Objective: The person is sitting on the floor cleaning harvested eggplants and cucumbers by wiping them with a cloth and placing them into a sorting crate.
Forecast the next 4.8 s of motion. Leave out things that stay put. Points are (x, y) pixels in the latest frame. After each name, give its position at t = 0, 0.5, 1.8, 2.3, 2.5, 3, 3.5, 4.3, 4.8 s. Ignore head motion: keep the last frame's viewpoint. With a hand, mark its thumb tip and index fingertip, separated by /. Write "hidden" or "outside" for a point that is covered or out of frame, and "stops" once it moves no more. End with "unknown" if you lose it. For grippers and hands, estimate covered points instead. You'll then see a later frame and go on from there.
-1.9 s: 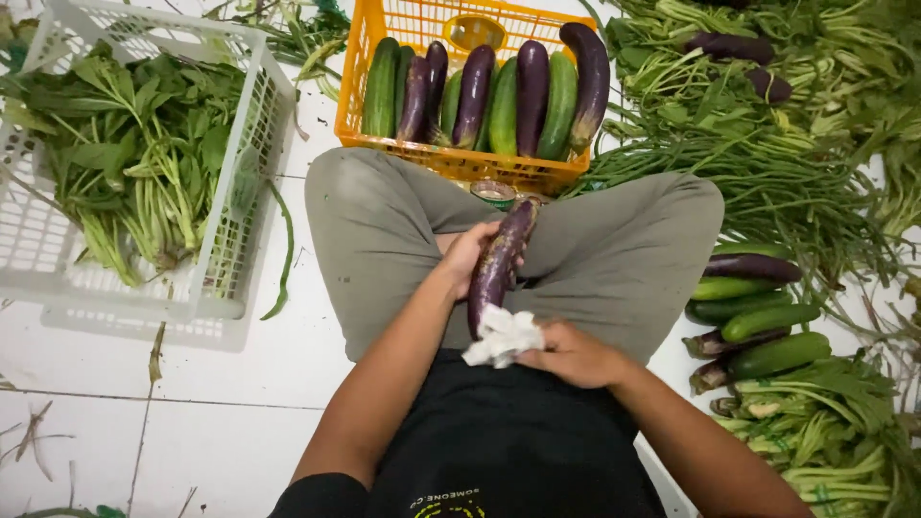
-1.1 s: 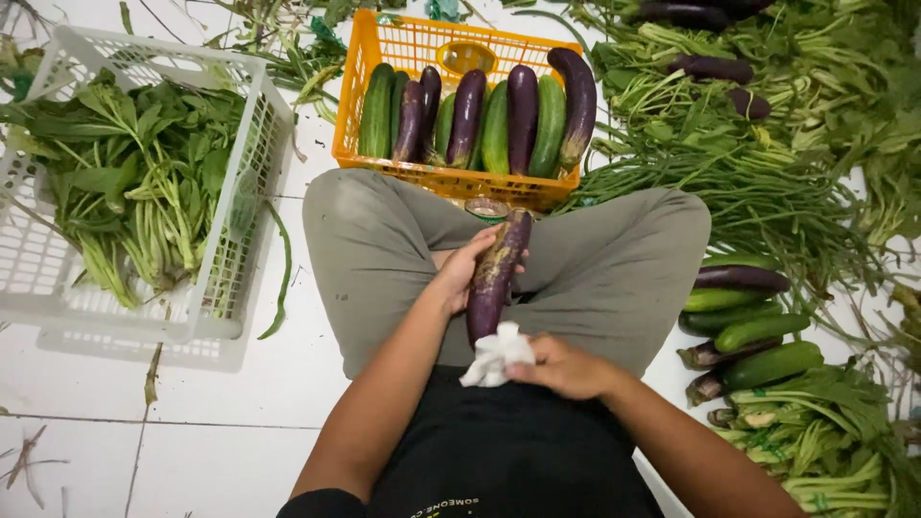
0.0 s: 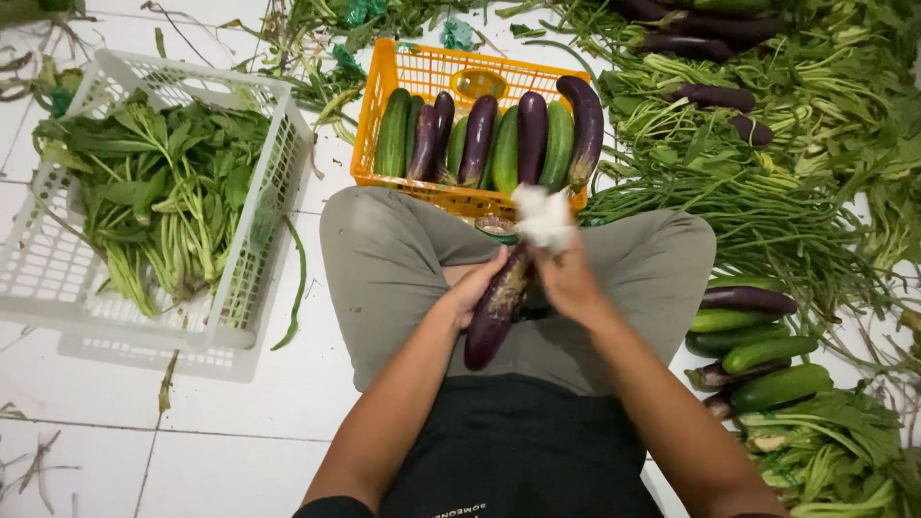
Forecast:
white cloth: (543, 217) (498, 354) (500, 270) (643, 241) (518, 290) (659, 249) (549, 268) (500, 293) (560, 255)
left hand: (506, 251)/(517, 262) (490, 250)/(512, 265) (492, 245)/(504, 257) (524, 260)/(517, 260) (505, 253)/(502, 254) (517, 258)/(529, 276) (509, 247)/(513, 255) (497, 247)/(501, 240) (499, 251)/(505, 250)
right hand: (534, 252)/(541, 223) (515, 351)/(513, 373) (507, 295)/(505, 261) (625, 259)/(629, 242) (532, 313)/(524, 292) (672, 258)/(654, 243) (536, 294)/(541, 284) (517, 307)/(505, 289) (551, 271)/(558, 255)

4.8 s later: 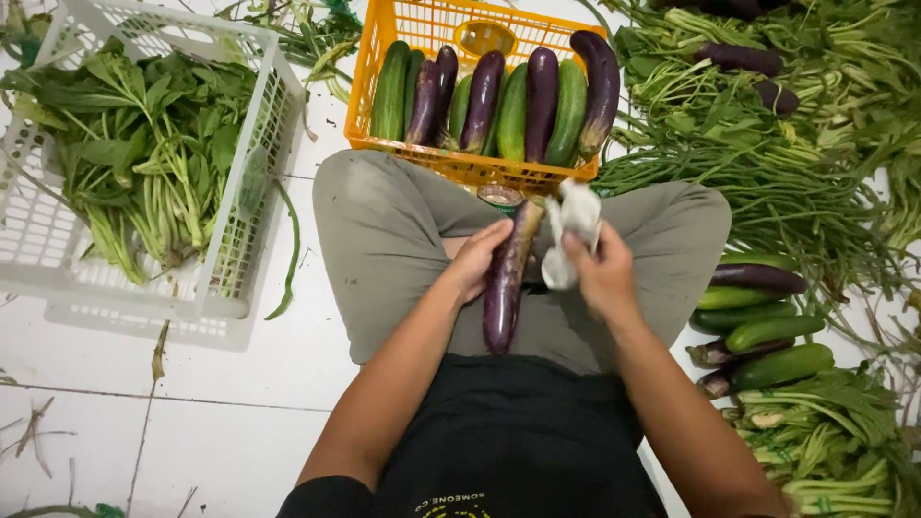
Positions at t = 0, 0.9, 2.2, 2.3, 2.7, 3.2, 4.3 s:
scarred purple eggplant: (507, 279) (500, 275) (500, 277) (503, 272) (498, 283) (498, 285) (488, 246)
white cloth: (571, 230) (485, 284) (497, 280) (484, 342) (525, 238) (515, 253) (553, 350)
left hand: (507, 224)/(512, 222) (508, 226)/(512, 222) (507, 229)/(509, 219) (508, 230)/(509, 218) (508, 227)/(507, 218) (504, 227)/(506, 223) (444, 207)/(471, 207)
right hand: (562, 247)/(569, 230) (497, 310)/(498, 292) (503, 310)/(506, 297) (497, 353)/(500, 346) (524, 260)/(524, 258) (530, 273)/(536, 251) (502, 295)/(520, 233)

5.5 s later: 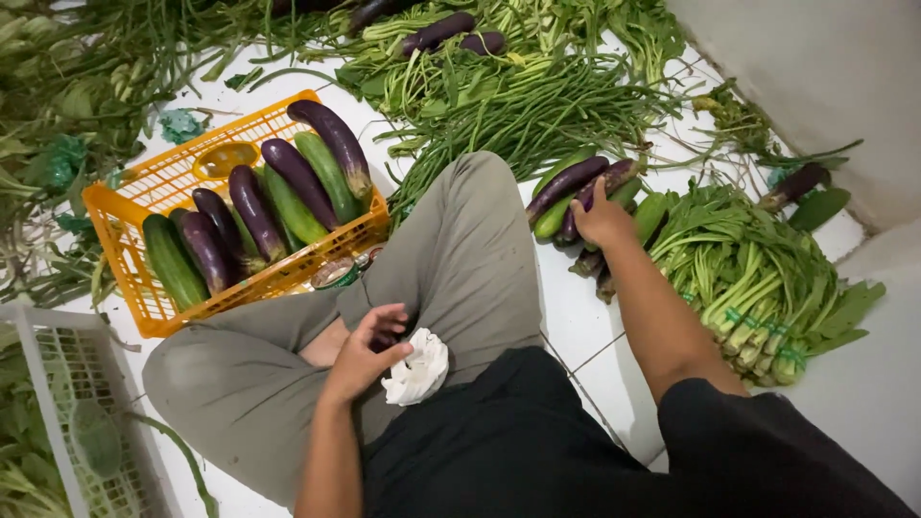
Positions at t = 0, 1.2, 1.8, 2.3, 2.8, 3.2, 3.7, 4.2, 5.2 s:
white cloth: (417, 368) (412, 371) (434, 351) (429, 330) (298, 414) (304, 353) (331, 368) (357, 322) (337, 344)
smooth glossy purple eggplant: (255, 213) (252, 219) (249, 214) (326, 333) (362, 334) (383, 351) (380, 332) (379, 345) (383, 364)
left hand: (416, 351)/(402, 308) (273, 254)/(258, 254) (239, 246)/(240, 252) (303, 323)/(330, 324) (334, 319)/(366, 335) (345, 324)/(376, 334) (351, 315)/(372, 316) (346, 319)/(385, 344) (359, 331)/(390, 350)
right hand: (577, 196)/(606, 179) (434, 322)/(446, 324) (444, 302)/(452, 301) (460, 249)/(457, 249) (367, 419)/(342, 417) (357, 364)/(333, 343) (366, 347)/(346, 316) (353, 298)/(355, 281) (349, 303)/(363, 316)

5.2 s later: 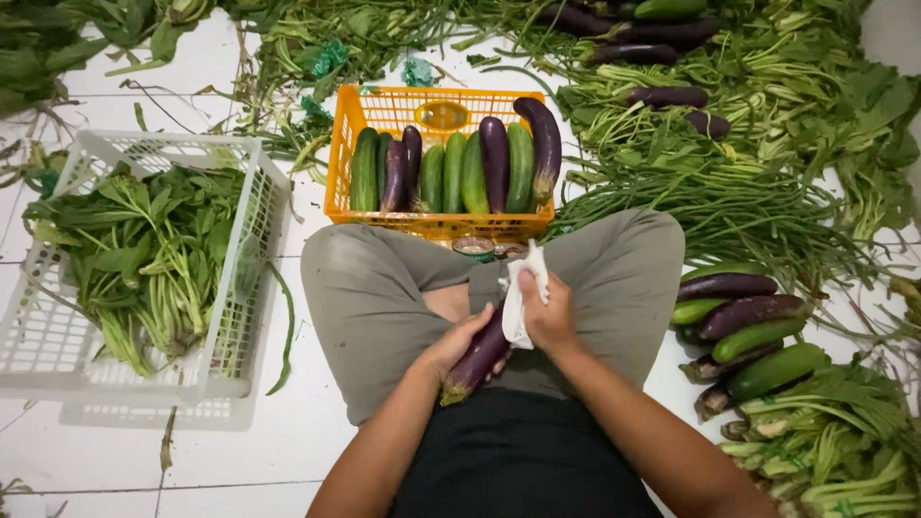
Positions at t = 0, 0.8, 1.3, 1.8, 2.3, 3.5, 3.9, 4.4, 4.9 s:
white cloth: (524, 294) (579, 285) (525, 298) (502, 321) (489, 316) (512, 344) (510, 328) (475, 339) (502, 330)
smooth glossy purple eggplant: (486, 347) (534, 306) (518, 291) (494, 297) (473, 292) (466, 311) (472, 305) (443, 311) (464, 306)
left hand: (494, 305)/(506, 337) (516, 334)/(514, 314) (498, 311)/(506, 302) (445, 321)/(483, 281) (435, 319)/(491, 301) (461, 296)/(489, 281) (450, 281)/(477, 278) (409, 285)/(459, 298) (429, 269)/(467, 289)
right hand: (512, 275)/(512, 294) (594, 257)/(572, 264) (495, 306)/(528, 267) (472, 341)/(513, 261) (472, 322)/(492, 278) (497, 340)/(521, 348) (499, 318)/(520, 339) (461, 364)/(487, 337) (493, 323)/(511, 352)

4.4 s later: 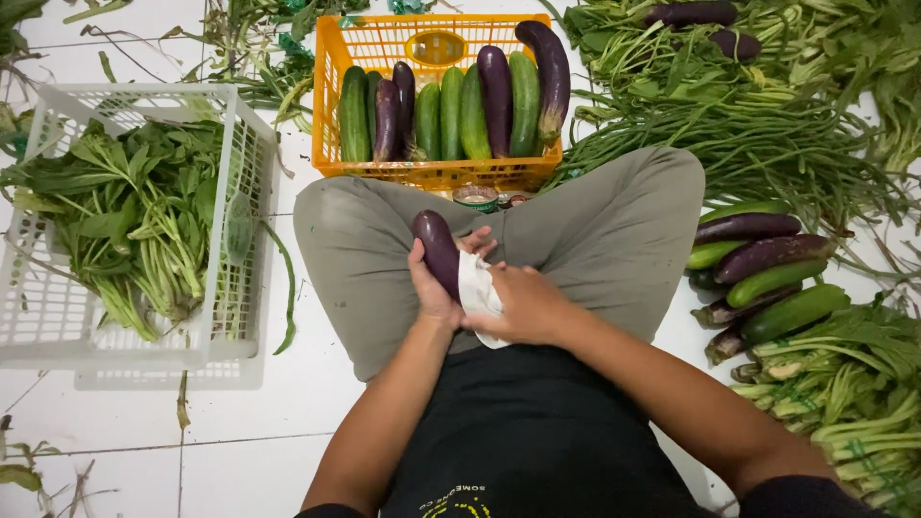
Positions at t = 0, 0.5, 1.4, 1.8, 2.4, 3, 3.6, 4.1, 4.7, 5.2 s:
white cloth: (481, 295) (509, 285) (490, 335) (467, 251) (461, 316) (479, 230) (479, 283) (460, 262) (501, 224) (473, 334)
smooth glossy purple eggplant: (446, 266) (468, 259) (472, 270) (471, 285) (478, 270) (480, 285) (488, 278) (472, 279) (481, 283) (474, 260)
left hand: (409, 240)/(462, 252) (430, 221)/(471, 242) (433, 226)/(477, 247) (440, 226)/(483, 247) (447, 223)/(495, 241) (463, 227)/(488, 237) (468, 231)/(498, 244) (456, 232)/(476, 240) (470, 222)/(497, 247) (447, 227)/(492, 242)
right hand: (466, 321)/(493, 292) (499, 277)/(518, 307) (501, 349)/(478, 332) (473, 262)/(459, 222) (478, 352)/(447, 318) (476, 228)/(471, 202) (490, 296)/(462, 273) (469, 276)/(449, 242) (503, 231)/(483, 208) (491, 347)/(465, 332)

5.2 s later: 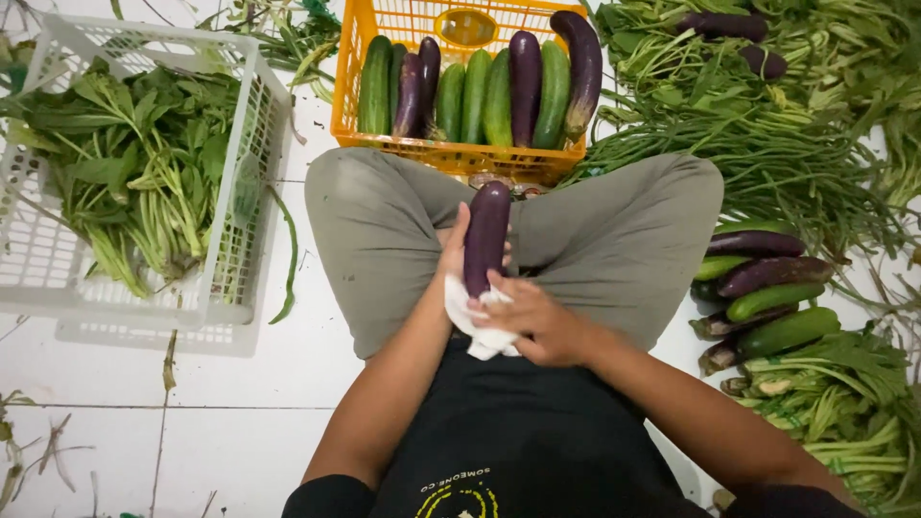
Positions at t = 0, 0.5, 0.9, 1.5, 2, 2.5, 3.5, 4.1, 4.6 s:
white cloth: (481, 319) (506, 214) (485, 310) (499, 233) (559, 286) (559, 286) (575, 296) (584, 263) (585, 264)
smooth glossy purple eggplant: (485, 246) (490, 268) (499, 250) (482, 245) (473, 234) (543, 224) (849, 304) (839, 301) (839, 301)
left hand: (462, 209)/(504, 229) (483, 206)/(505, 233) (486, 215)/(501, 234) (462, 198)/(480, 210) (428, 198)/(463, 202) (484, 222)/(498, 204) (560, 286)/(552, 277) (516, 138)/(508, 138) (423, 130)/(411, 125)
right hand: (501, 333)/(476, 316) (511, 221)/(507, 189) (501, 324)/(481, 299) (501, 236)/(496, 218) (562, 279)/(572, 223) (512, 273)/(540, 203) (787, 290)/(823, 288) (591, 265)/(595, 273) (590, 262)/(596, 278)

